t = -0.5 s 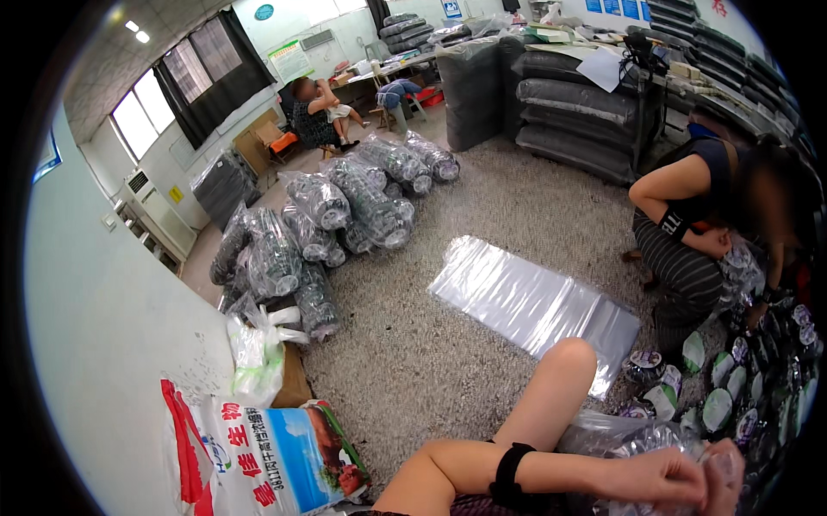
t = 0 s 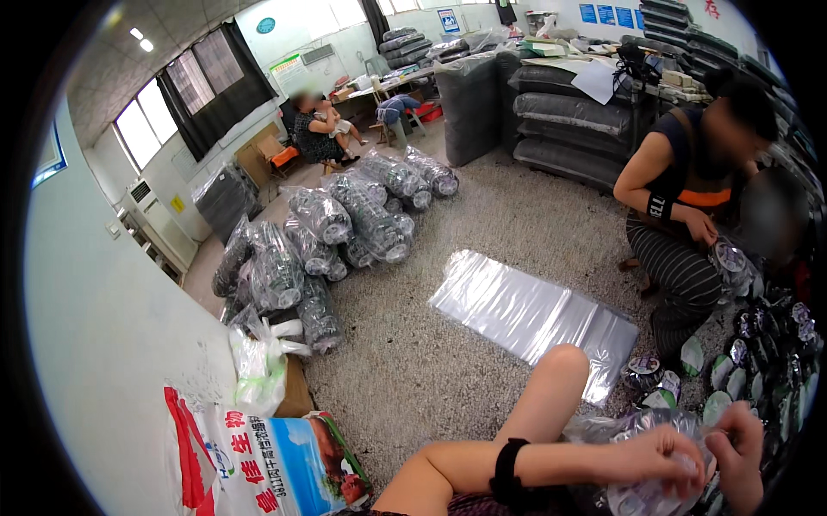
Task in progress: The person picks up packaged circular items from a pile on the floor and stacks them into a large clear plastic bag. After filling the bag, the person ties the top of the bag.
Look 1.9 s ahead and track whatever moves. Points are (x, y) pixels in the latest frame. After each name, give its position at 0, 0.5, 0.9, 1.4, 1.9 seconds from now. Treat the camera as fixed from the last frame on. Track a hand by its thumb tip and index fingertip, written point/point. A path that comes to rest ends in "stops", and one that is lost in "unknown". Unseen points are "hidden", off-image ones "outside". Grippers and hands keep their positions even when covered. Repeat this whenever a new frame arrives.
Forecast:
clear plastic bag filled with round packaged items: (646, 464) (658, 463) (659, 469) (657, 460) (648, 438)
left hand: (688, 474)/(690, 480) (696, 450)/(707, 440) (662, 475)/(665, 459) (682, 459)/(682, 449) (655, 455)/(674, 428)
right hand: (711, 441)/(724, 425) (695, 463)/(702, 461) (692, 468)/(710, 464) (684, 456)/(701, 441) (666, 450)/(689, 426)

